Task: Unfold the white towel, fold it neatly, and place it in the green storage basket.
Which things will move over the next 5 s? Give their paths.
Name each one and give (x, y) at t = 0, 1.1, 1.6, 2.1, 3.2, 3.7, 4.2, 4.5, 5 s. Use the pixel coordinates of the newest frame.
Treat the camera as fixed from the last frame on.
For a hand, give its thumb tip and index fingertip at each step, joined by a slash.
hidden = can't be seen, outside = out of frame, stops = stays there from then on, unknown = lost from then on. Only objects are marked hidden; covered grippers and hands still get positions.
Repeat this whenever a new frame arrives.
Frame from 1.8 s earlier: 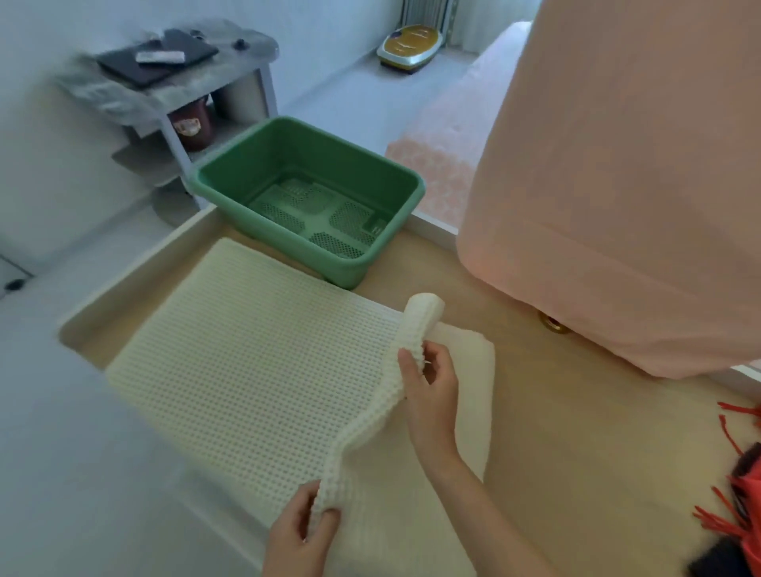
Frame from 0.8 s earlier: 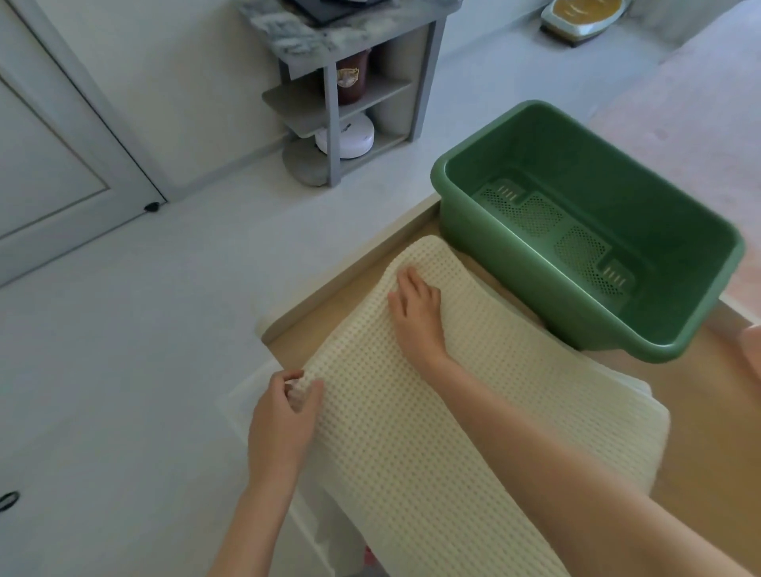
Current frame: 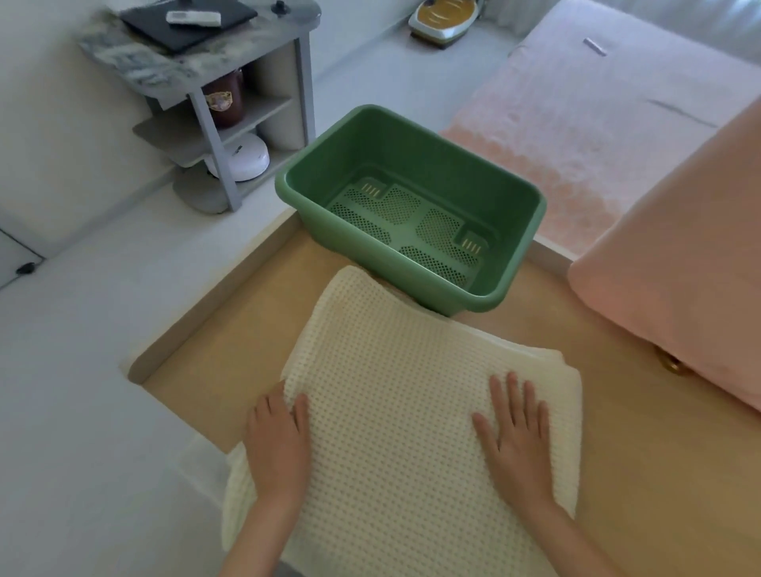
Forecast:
white waffle-knit towel: (410, 440) (663, 533) (646, 521) (647, 524) (632, 522) (646, 521) (647, 534) (639, 531) (650, 538)
left hand: (296, 401)/(280, 393) (539, 466)/(512, 447) (489, 460)/(476, 450) (541, 441)/(504, 424) (663, 421)/(647, 380) (646, 410)/(616, 368) (624, 494)/(593, 437) outside/(620, 519) outside
right hand: (481, 414)/(497, 375) (638, 423)/(641, 384) (548, 361)/(547, 370) (586, 379)/(584, 350) outside outside outside outside outside

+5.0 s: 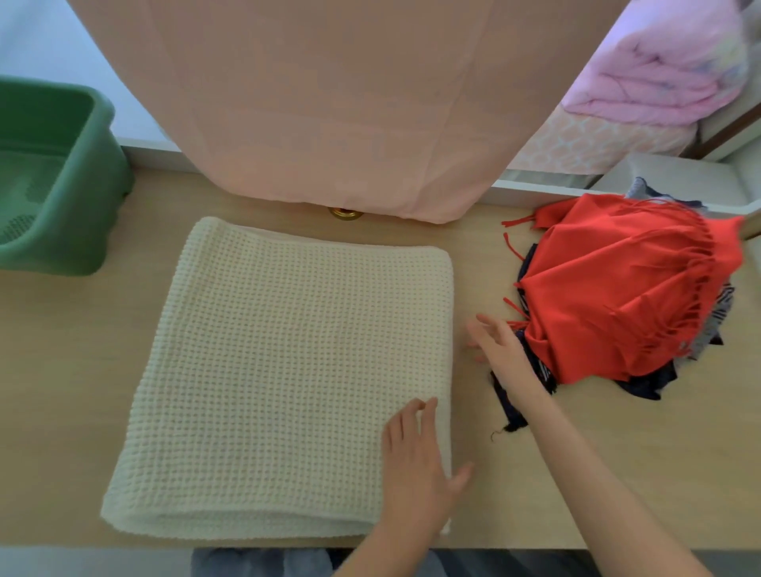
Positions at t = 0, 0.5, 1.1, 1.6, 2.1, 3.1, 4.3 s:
white waffle-knit towel: (303, 375) (299, 371) (177, 379) (181, 368) (214, 360) (213, 370) (233, 268)
left hand: (474, 478)/(436, 415) (415, 454)/(409, 404) (125, 441)/(100, 416) (124, 420)/(106, 393) (158, 383)/(136, 352) (166, 457)/(137, 407) (226, 269)/(182, 243)
right hand: (465, 325)/(471, 316) (414, 296)/(426, 285) (170, 238)/(194, 218) (168, 299)/(182, 256) (280, 297)/(326, 259) (253, 493)/(306, 419) (282, 253)/(312, 213)

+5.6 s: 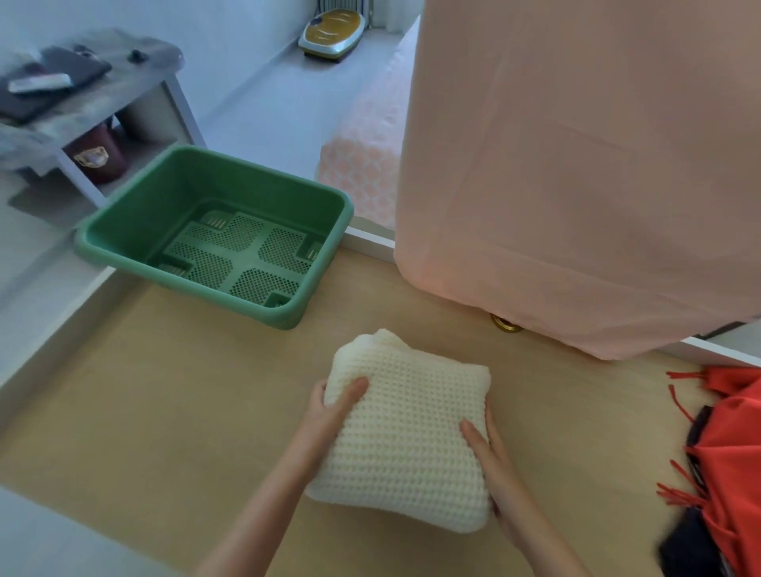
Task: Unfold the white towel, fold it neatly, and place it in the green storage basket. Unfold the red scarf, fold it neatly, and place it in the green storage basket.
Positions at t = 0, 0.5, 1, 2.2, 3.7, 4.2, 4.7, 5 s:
white waffle-knit towel: (407, 431) (251, 222) (202, 231) (213, 229) stops
red fringed scarf: (731, 476) (731, 476) (731, 476) (731, 476) outside outside outside outside
left hand: (371, 378)/(347, 375) (159, 133)/(179, 157) (162, 189)/(150, 201) (377, 306)/(385, 289) outside outside (598, 467)/(595, 461) (461, 474)/(480, 473)
right hand: (459, 419)/(477, 386) (325, 207)/(368, 162) (225, 217)/(266, 202) (394, 323)/(395, 309) outside outside (684, 534)/(679, 495) (614, 461)/(600, 457)

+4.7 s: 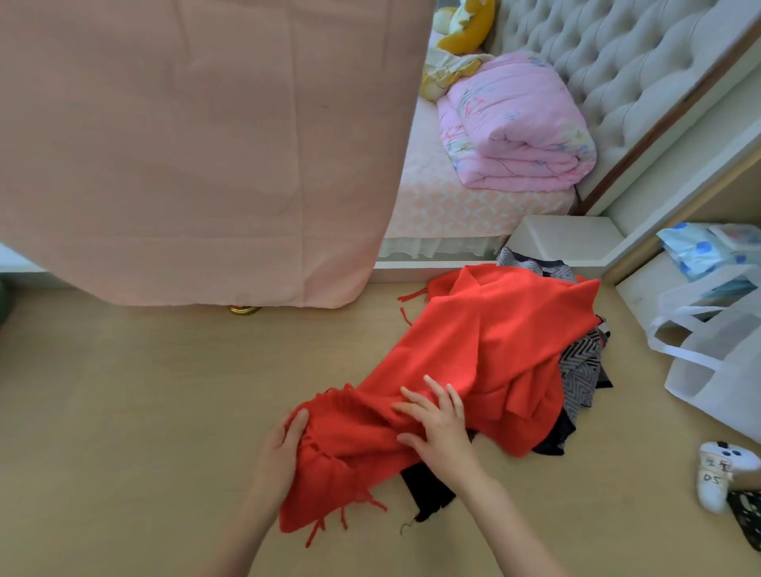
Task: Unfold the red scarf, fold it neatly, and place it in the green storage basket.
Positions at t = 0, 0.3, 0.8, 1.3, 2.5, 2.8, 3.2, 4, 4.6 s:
red fringed scarf: (464, 363) (390, 374) (145, 492) outside outside outside outside outside outside
left hand: (305, 411)/(314, 406) (175, 483)/(194, 473) outside outside outside outside outside outside outside
right hand: (398, 433)/(391, 401) (308, 400)/(308, 401) (27, 429)/(47, 428) (23, 552)/(31, 517) outside outside outside outside outside

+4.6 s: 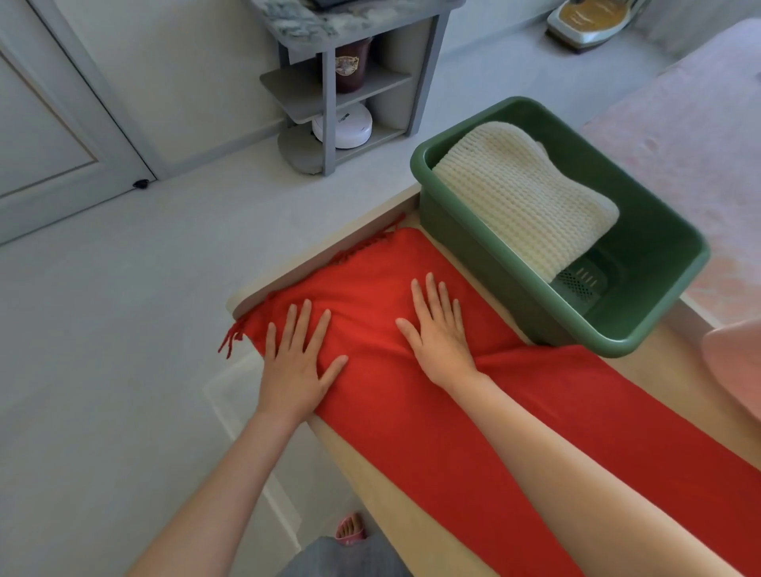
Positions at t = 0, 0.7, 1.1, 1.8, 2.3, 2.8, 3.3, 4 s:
red fringed scarf: (547, 452) (579, 486) (586, 506) (587, 535) (581, 551) outside outside outside
left hand: (344, 351)/(322, 311) (413, 417)/(395, 372) (427, 380)/(408, 340) (469, 404)/(448, 364) (590, 567)/(587, 511) outside/(613, 524) outside/(646, 543) outside
right hand: (397, 319)/(417, 279) (536, 571)/(572, 538) (556, 541)/(606, 507) (627, 572)/(672, 544) outside outside outside outside

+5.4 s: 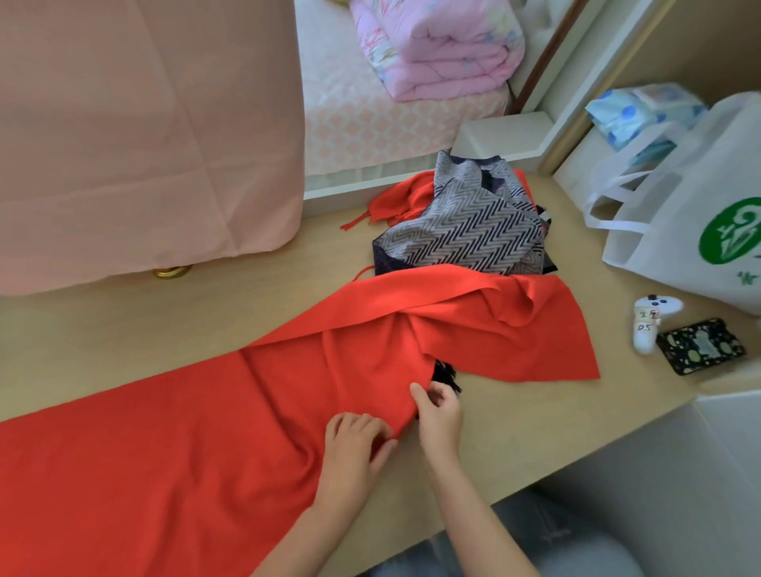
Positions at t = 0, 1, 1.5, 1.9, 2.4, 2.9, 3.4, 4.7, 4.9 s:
red fringed scarf: (256, 440) (237, 463) (249, 455) (252, 452) (270, 440) (315, 416) (334, 410) (460, 397) (470, 394)
left hand: (397, 444)/(392, 447) (291, 440)/(272, 409) (307, 425)/(286, 394) (310, 417)/(286, 388) (330, 403)/(309, 374) (400, 396)/(386, 367) (401, 395)/(386, 367) (567, 264)/(564, 266) (555, 304)/(537, 280)
right hand: (412, 385)/(418, 386) (471, 470)/(486, 462) (393, 369)/(387, 326) (418, 301)/(420, 305) (463, 278)/(471, 259) (461, 376)/(472, 382) (559, 437)/(572, 435) (656, 355)/(695, 361) (595, 390)/(610, 403)

